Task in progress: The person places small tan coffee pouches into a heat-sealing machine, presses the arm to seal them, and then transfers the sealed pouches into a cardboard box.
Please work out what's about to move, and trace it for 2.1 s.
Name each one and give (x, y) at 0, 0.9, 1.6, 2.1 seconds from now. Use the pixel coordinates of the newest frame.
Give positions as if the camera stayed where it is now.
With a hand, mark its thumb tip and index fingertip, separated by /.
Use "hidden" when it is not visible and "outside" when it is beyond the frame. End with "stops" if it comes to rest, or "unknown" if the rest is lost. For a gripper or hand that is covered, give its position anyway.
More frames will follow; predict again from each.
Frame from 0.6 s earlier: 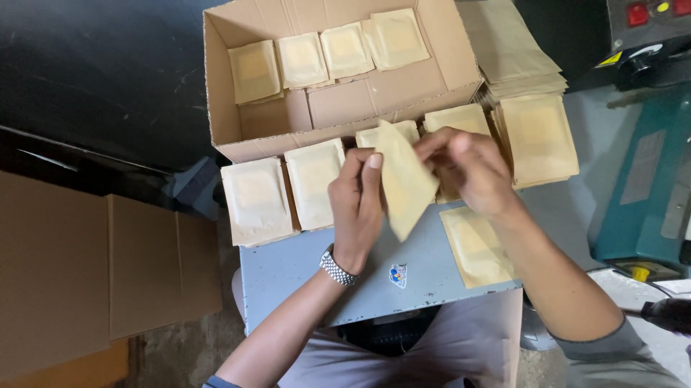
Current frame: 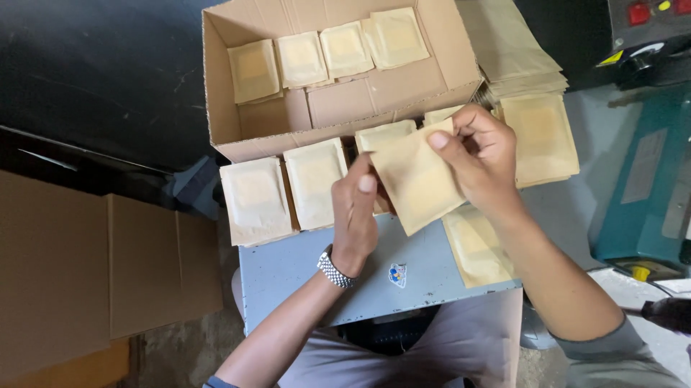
tan coffee pouch: (421, 178) (410, 192) (390, 175) (393, 125)
left hand: (370, 173)/(400, 172) (387, 163)/(388, 171) (337, 155)/(352, 161) (358, 157)/(368, 149)
right hand: (437, 134)/(451, 140) (401, 155)/(410, 155) (401, 166)/(417, 182) (404, 162)/(417, 179)

